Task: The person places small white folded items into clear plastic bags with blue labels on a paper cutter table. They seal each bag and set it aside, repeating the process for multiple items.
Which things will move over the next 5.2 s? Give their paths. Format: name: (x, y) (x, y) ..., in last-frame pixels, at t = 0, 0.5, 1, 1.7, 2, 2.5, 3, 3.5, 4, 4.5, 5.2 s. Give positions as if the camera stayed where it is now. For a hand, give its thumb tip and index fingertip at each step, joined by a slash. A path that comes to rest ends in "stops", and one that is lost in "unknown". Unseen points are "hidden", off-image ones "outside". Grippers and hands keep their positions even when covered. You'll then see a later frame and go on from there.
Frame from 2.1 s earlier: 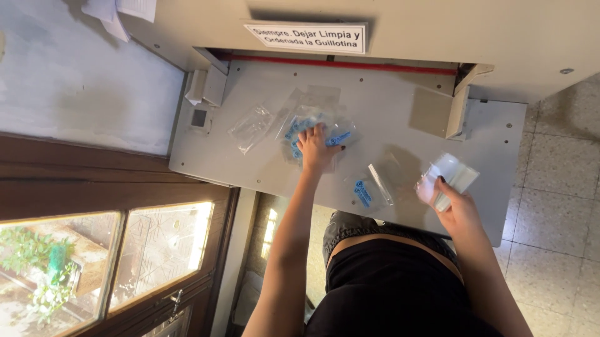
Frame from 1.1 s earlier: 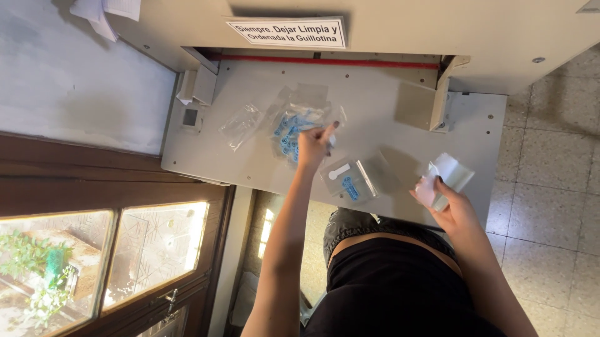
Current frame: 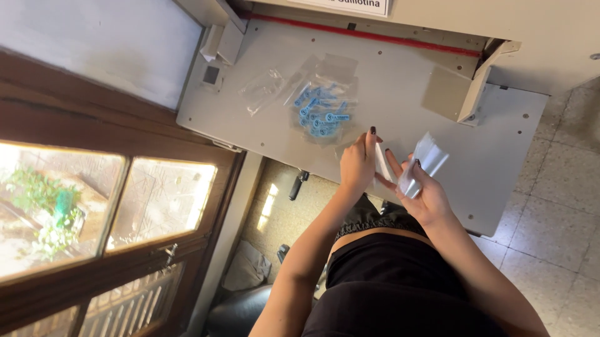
stack of clear plastic bags: (422, 165) (420, 160) (420, 146) (410, 121) (418, 119) (440, 167) (426, 183) (409, 182) (406, 169) (376, 181) (327, 144)
clear bag with blue label: (379, 163) (366, 156) (366, 156) hidden hidden hidden hidden hidden hidden hidden hidden
clear bag with blue label: hidden (324, 125) (325, 120) (361, 163) (358, 161) (358, 161) hidden hidden hidden hidden hidden
clear bag with blue label: hidden hidden hidden (328, 115) (328, 115) (340, 118) (370, 157) (359, 159) hidden hidden hidden
clear bag with blue label: hidden hidden hidden hidden hidden hidden (318, 122) (319, 120) (356, 156) (356, 155) hidden
left hand: (373, 130)/(380, 145) (352, 152)/(342, 134) (330, 132)/(334, 130) (350, 157)/(357, 166) (346, 143)/(349, 141) (332, 118)/(333, 114) (357, 152)/(367, 135) (323, 123)/(324, 119) (369, 155)/(375, 154) (365, 191)/(370, 192) (337, 149)/(329, 154)
right hand: (414, 162)/(409, 158) (411, 154)/(411, 149) (415, 141)/(411, 145) (400, 127)/(410, 118) (414, 123)/(426, 116) (430, 163)/(436, 168) (416, 178)/(417, 182) (399, 180)/(406, 174) (396, 164)/(403, 162) (346, 164)/(372, 171) (349, 176)/(360, 151)

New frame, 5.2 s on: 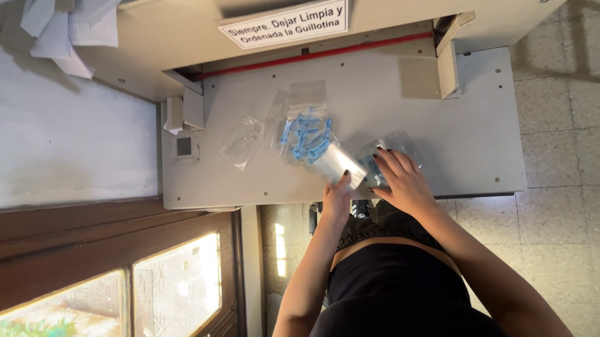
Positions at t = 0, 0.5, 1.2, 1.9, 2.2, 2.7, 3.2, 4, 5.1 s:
stack of clear plastic bags: (338, 167) (344, 168) (341, 167) (341, 173) (344, 171) (364, 167) (375, 164) (389, 167) (400, 175)
clear bag with blue label: (382, 164) (385, 162) (386, 162) (383, 161) (382, 162) (392, 159) (398, 151) hidden (427, 168)
left hand: (353, 167)/(342, 175) (356, 166)/(346, 169) (354, 163)/(345, 167) (352, 172)/(348, 163) (356, 167)/(352, 158) (374, 170)/(363, 175) (379, 170)/(375, 177) (394, 175)/(374, 154) (412, 177)/(396, 168)
right hand: (373, 188)/(374, 160) (392, 165)/(394, 160) (395, 160)/(404, 162) (376, 157)/(375, 166) (373, 168)/(385, 169) (392, 153)/(390, 151) (401, 147)/(403, 145) (401, 171)/(388, 144) (418, 160)/(423, 161)

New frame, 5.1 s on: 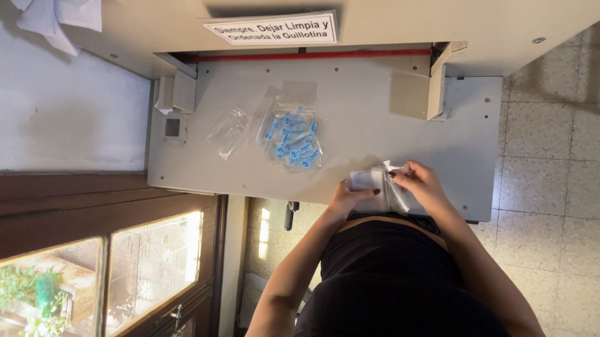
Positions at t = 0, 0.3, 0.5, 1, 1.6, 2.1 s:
stack of clear plastic bags: (373, 189) (378, 189) (387, 196) (420, 176) (437, 168) (434, 178)
clear bag with blue label: (397, 188) (406, 179) (410, 187) hidden hidden hidden
left hand: (383, 193)/(372, 180) (378, 190)/(379, 185) (398, 200)/(395, 187) (418, 162)/(417, 170) (426, 175)/(426, 162) (421, 186)/(422, 182)
right hand: (392, 177)/(398, 178) (390, 184)/(402, 188) (416, 188)/(412, 187) (424, 201)/(426, 176) (438, 170)/(444, 164) (431, 194)/(437, 185)

